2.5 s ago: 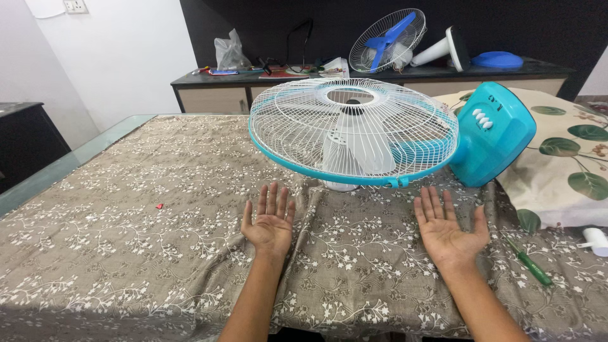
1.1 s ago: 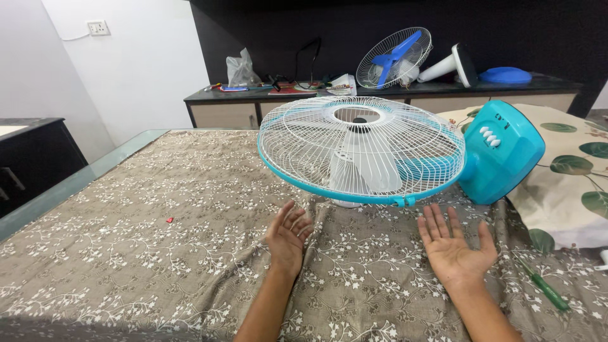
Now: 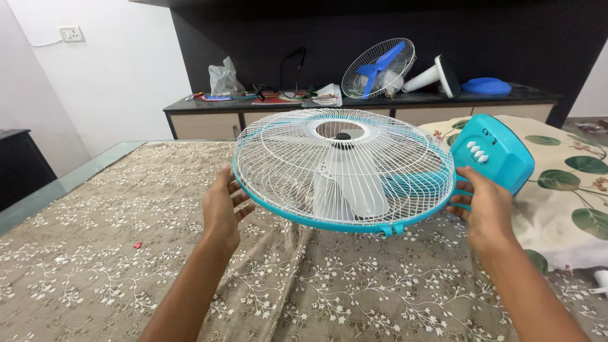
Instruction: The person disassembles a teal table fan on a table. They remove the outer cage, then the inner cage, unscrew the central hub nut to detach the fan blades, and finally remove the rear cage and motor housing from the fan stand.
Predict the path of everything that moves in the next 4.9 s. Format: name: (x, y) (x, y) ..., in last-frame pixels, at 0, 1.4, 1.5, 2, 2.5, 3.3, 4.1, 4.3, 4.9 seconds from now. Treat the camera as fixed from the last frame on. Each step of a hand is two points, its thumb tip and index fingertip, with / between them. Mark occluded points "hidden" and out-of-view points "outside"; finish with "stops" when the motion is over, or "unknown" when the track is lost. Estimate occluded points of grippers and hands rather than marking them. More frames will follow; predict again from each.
teal plastic rim ring: (343, 171) (347, 169) (345, 165) (308, 166) (253, 172) (132, 186) (119, 235) (102, 241) (94, 241)
left hand: (226, 170)/(243, 177) (229, 173)/(234, 171) (225, 176)/(228, 171) (177, 186)/(183, 182) (138, 209)/(140, 204) (47, 279)/(52, 277) (50, 297)/(31, 295) (50, 297)/(20, 299) (122, 268)/(112, 264)
right hand: (468, 171)/(456, 175) (463, 163)/(459, 159) (462, 163)/(459, 159) (425, 151)/(436, 134) (341, 154)/(351, 131) (158, 255)/(186, 184) (186, 277)/(186, 262) (191, 276)/(192, 263) (194, 276)/(199, 266)

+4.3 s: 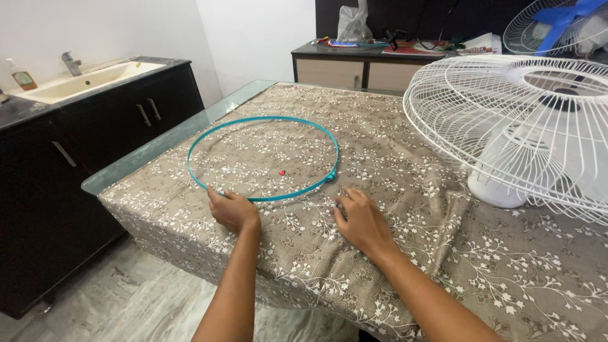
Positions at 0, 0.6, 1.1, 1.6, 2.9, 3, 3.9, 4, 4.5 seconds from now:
white wire front fan cage: (551, 114) (551, 114) (551, 114) (551, 114) (571, 109) (582, 111) (563, 114) (567, 109) (542, 59)
left hand: (226, 193)/(209, 188) (280, 185)/(271, 180) (283, 195)/(287, 180) (309, 183)/(300, 162) (464, 85)/(434, 83) (473, 84)/(439, 75) (460, 74)/(460, 80) (459, 72)/(463, 78) (469, 43)/(450, 35)
right hand: (336, 209)/(336, 198) (341, 209)/(343, 202) (343, 212)/(351, 195) (395, 195)/(398, 164) outside outside outside outside outside

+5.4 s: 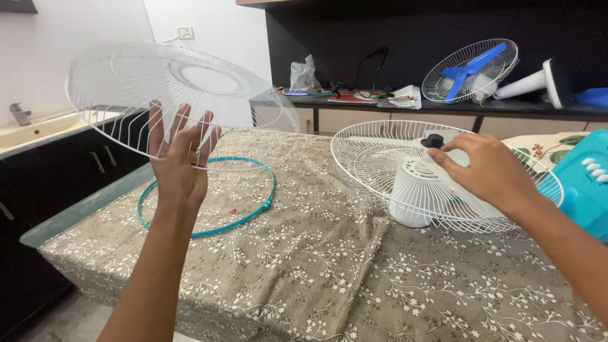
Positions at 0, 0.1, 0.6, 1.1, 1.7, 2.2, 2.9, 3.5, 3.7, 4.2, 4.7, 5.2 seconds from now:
white wire front fan cage: (185, 100) (167, 100) (231, 145) (216, 181) (218, 191) stops
teal table fan with rear cage: (518, 190) (518, 190) (518, 190) (518, 190) (507, 193) (516, 191) (507, 174) (505, 171) (503, 166) (498, 169) stops
left hand: (194, 131)/(159, 105) (205, 141)/(173, 109) (236, 202)/(244, 182) (217, 223)/(238, 205) (285, 200)/(275, 179) (349, 159)/(339, 149) (347, 162)/(338, 148) (346, 173)/(342, 163) (353, 179)/(344, 167) (354, 186)/(344, 170) (373, 173)/(355, 148) (389, 185)/(381, 163)
right hand: (430, 155)/(447, 153) (442, 155)/(459, 156) (447, 170)/(465, 170) (480, 183)/(494, 180) (524, 177)/(523, 180) (527, 203)/(537, 191) (512, 212)/(540, 189) (507, 213)/(535, 192) (483, 188)/(507, 165) (421, 153)/(433, 142) (423, 159)/(428, 141) (424, 161)/(425, 144)

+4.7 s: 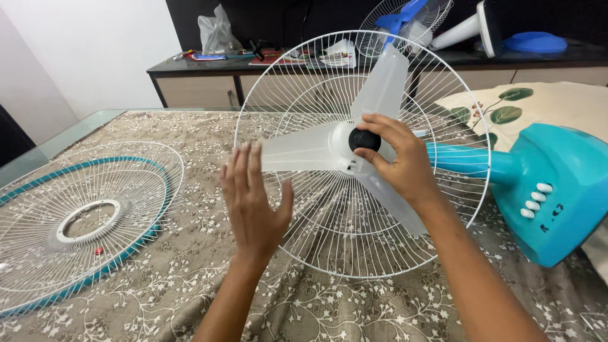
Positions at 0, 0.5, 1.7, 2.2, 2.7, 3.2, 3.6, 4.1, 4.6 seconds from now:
left hand: (288, 180)/(255, 148) (313, 194)/(299, 163) (336, 210)/(306, 181) (338, 213)/(309, 183) (304, 191)/(295, 167) stops

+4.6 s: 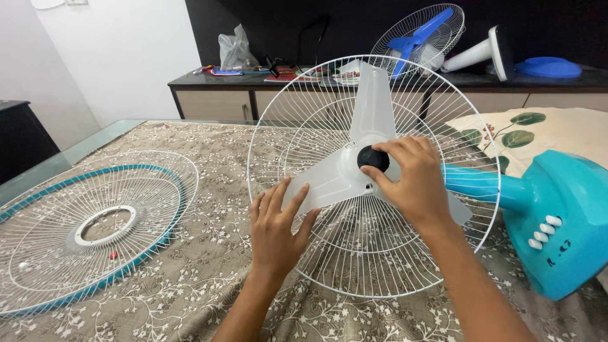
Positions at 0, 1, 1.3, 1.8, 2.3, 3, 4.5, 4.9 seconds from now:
right hand: (365, 172)/(378, 150) (364, 172)/(381, 153) (367, 177)/(383, 143) (371, 173)/(369, 150) (364, 171)/(378, 149) (385, 177)/(374, 134) (396, 177)/(389, 122) (389, 179)/(383, 121)

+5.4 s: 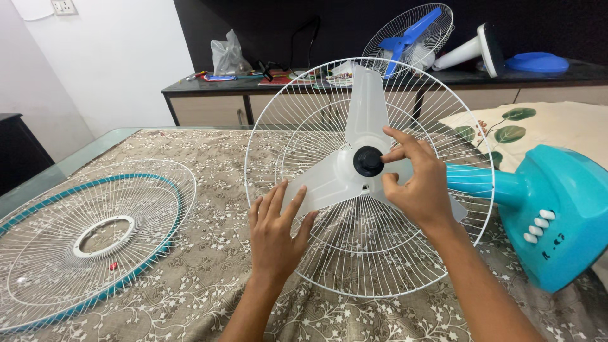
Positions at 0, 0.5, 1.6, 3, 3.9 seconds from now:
right hand: (393, 174)/(385, 127) (381, 183)/(373, 125) (379, 181)/(375, 132) (394, 173)/(391, 131) (391, 173)/(390, 130)

